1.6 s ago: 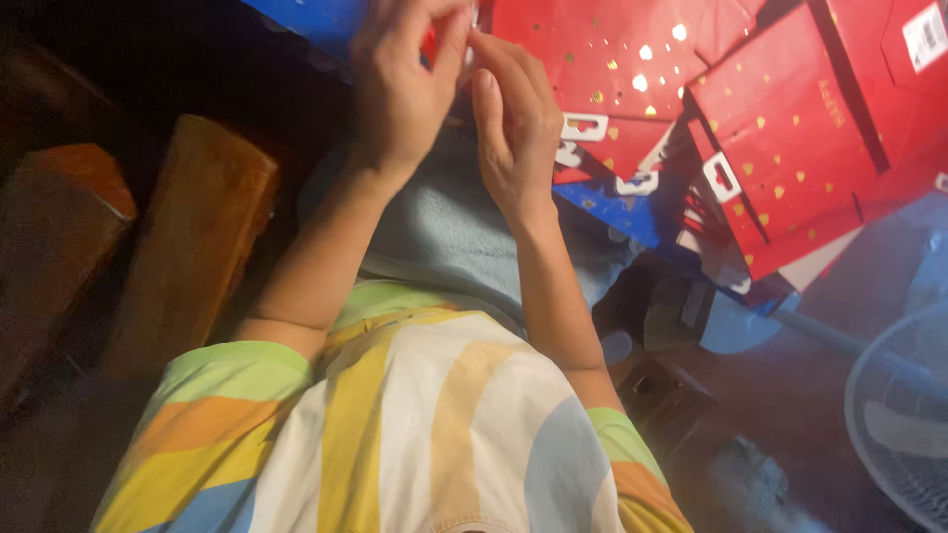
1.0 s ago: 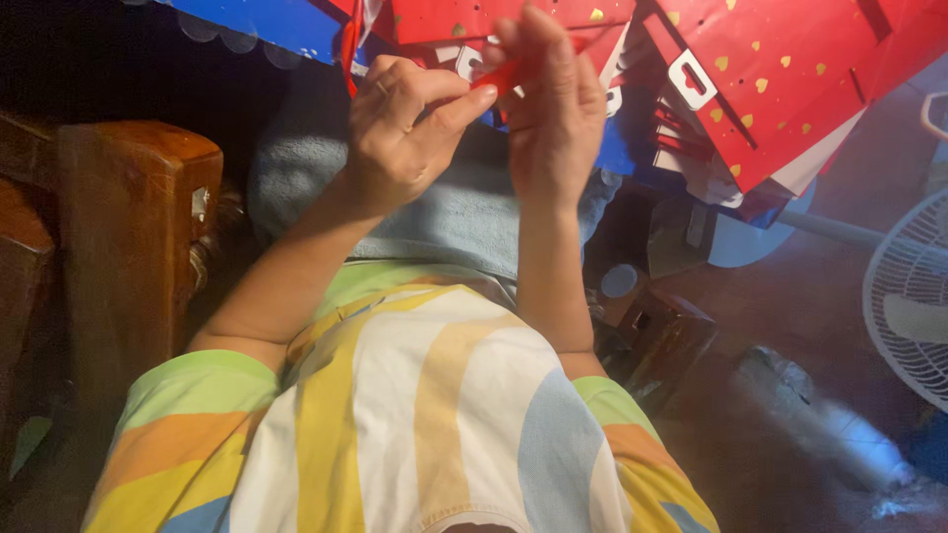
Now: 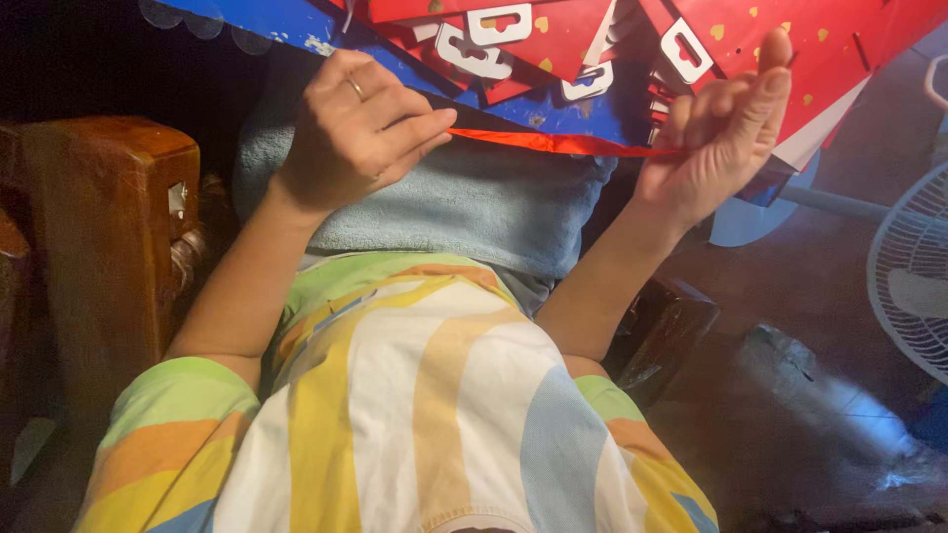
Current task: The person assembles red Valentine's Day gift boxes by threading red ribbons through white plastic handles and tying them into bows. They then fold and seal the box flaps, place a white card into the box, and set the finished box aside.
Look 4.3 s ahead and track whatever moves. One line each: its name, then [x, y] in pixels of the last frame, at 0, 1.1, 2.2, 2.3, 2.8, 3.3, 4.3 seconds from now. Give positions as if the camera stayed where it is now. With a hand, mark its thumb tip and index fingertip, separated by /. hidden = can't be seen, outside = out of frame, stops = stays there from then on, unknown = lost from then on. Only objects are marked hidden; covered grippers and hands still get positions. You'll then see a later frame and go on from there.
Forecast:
red Valentine's gift bag: [481, 9] [467, 9] [516, 3] [517, 1] [519, 7] [504, 14] [488, 23]
red satin ribbon: [555, 144] [500, 57] [483, 73] [484, 72] [486, 83] [490, 68] [509, 68]
left hand: [441, 135]/[441, 118] outside [474, 19]/outside [476, 21]/outside [482, 15]/outside [471, 1]/outside outside
right hand: [778, 88]/[773, 45] [517, 22]/outside [498, 44]/[508, 10] [501, 45]/[507, 7] [500, 38]/[523, 25] [509, 45]/[526, 29] [536, 41]/[545, 29]

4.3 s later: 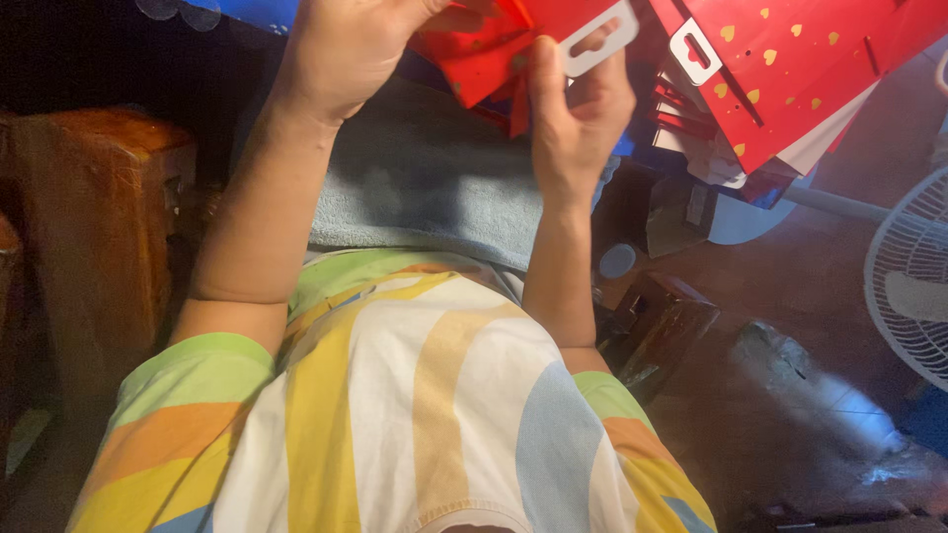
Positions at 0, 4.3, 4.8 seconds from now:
red Valentine's gift bag: [496, 30] [457, 43] [454, 43]
red satin ribbon: [515, 74] [472, 48] [461, 41]

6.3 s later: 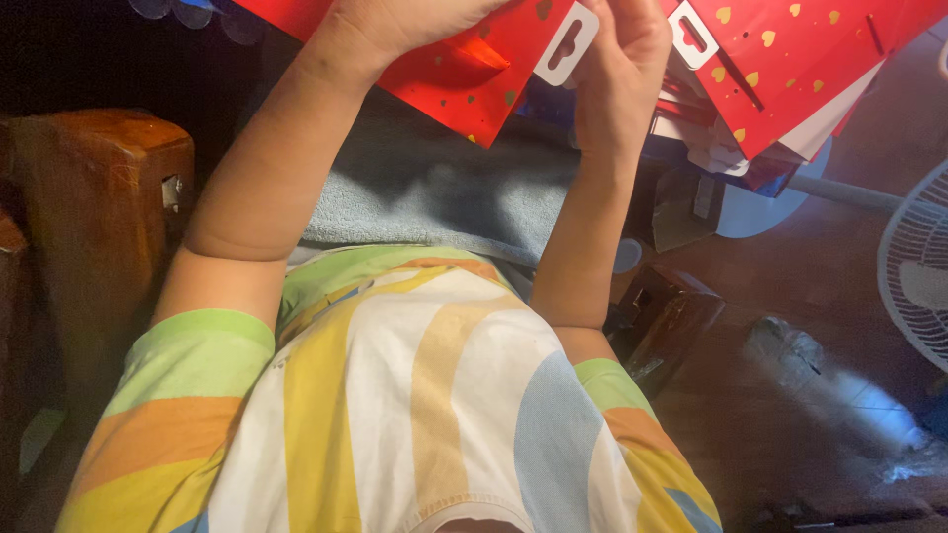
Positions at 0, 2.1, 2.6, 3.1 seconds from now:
red Valentine's gift bag: [437, 59] hidden [458, 58] [385, 18]
red satin ribbon: [477, 53] [494, 39] outside [632, 3]
right hand: outside [643, 15]/[637, 3] [685, 19]/[678, 5] [704, 35]/[698, 19]

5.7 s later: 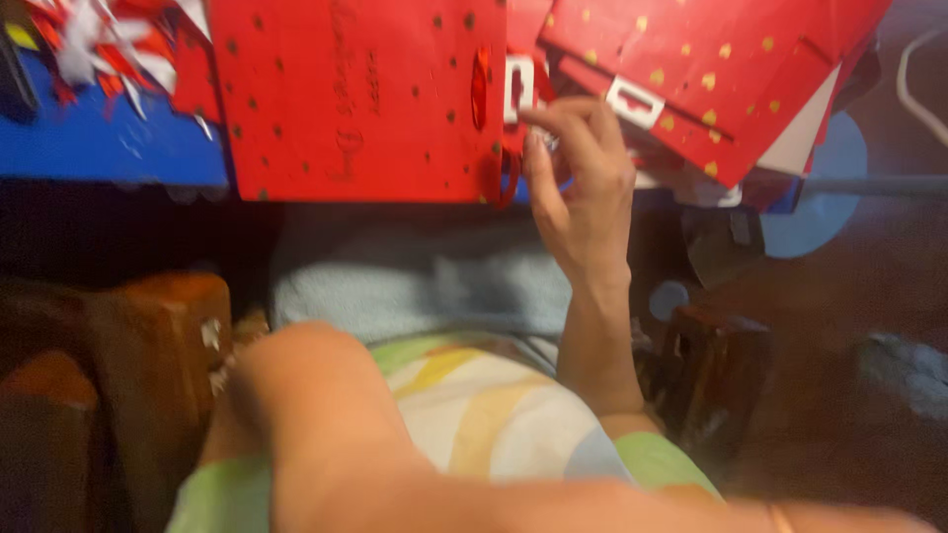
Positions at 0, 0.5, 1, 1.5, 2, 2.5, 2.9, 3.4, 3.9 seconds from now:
red satin ribbon: [480, 89] [480, 89] [480, 94] [491, 138] [461, 91] [470, 90] [456, 103] [456, 106] [470, 109]
right hand: [537, 137]/[528, 115] [559, 146]/[552, 131] [512, 173]/[514, 159] [516, 161]/[532, 144] [556, 123]/[545, 45] [496, 140]/[482, 134] [500, 126]/[499, 73] [543, 136]/[544, 68] [485, 144]/[522, 75]

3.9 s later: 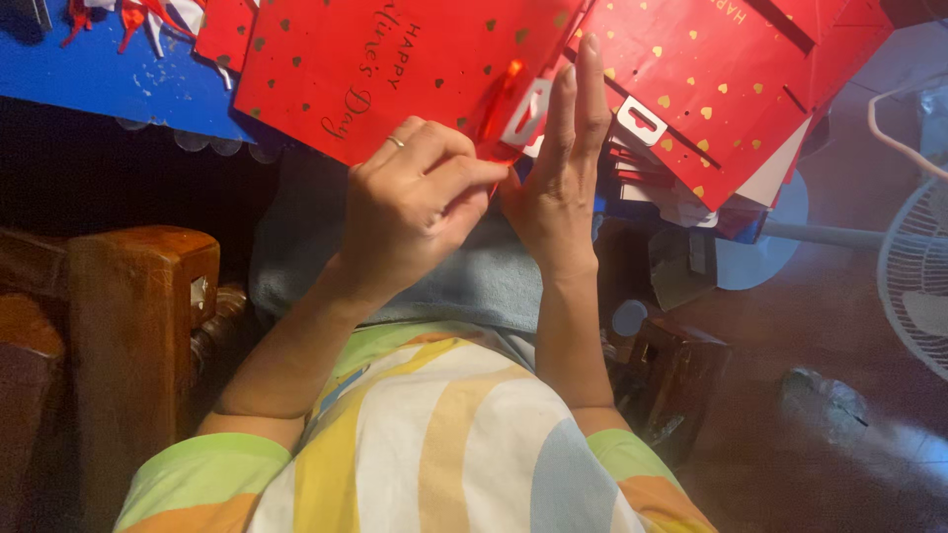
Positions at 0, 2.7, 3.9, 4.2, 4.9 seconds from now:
red satin ribbon: hidden hidden outside [354, 101] [406, 79]
right hand: [498, 137]/[556, 77] [438, 124]/[429, 102] [330, 119]/[307, 86] [341, 106]/[314, 54] [475, 149]/[483, 142]

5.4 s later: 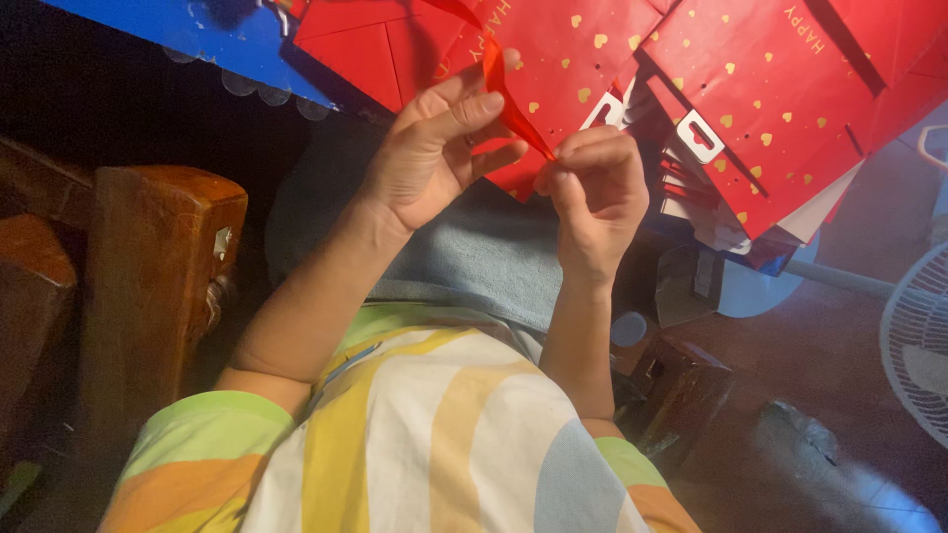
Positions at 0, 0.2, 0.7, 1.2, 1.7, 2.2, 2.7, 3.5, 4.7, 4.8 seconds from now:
red satin ribbon: [495, 74] [478, 80] [493, 94] [606, 139] [605, 211] [655, 249] [588, 208] [607, 91] [539, 119] [539, 117]
left hand: [491, 100]/[510, 50] [500, 116]/[520, 71] [502, 108]/[531, 113] [442, 49]/[459, 55] [531, 132]/[545, 65] [533, 137]/[541, 63] [548, 150]/[542, 78] [524, 128]/[519, 112] [511, 85]/[506, 80] [506, 79]/[502, 75]
right hand: [557, 169]/[569, 163] [562, 178]/[557, 168] [602, 209]/[593, 190] [879, 252]/[876, 213] [781, 217]/[772, 205] [943, 430]/[923, 408] [603, 153]/[613, 149] [541, 133]/[557, 122] [562, 122]/[562, 110] [562, 122]/[562, 111]

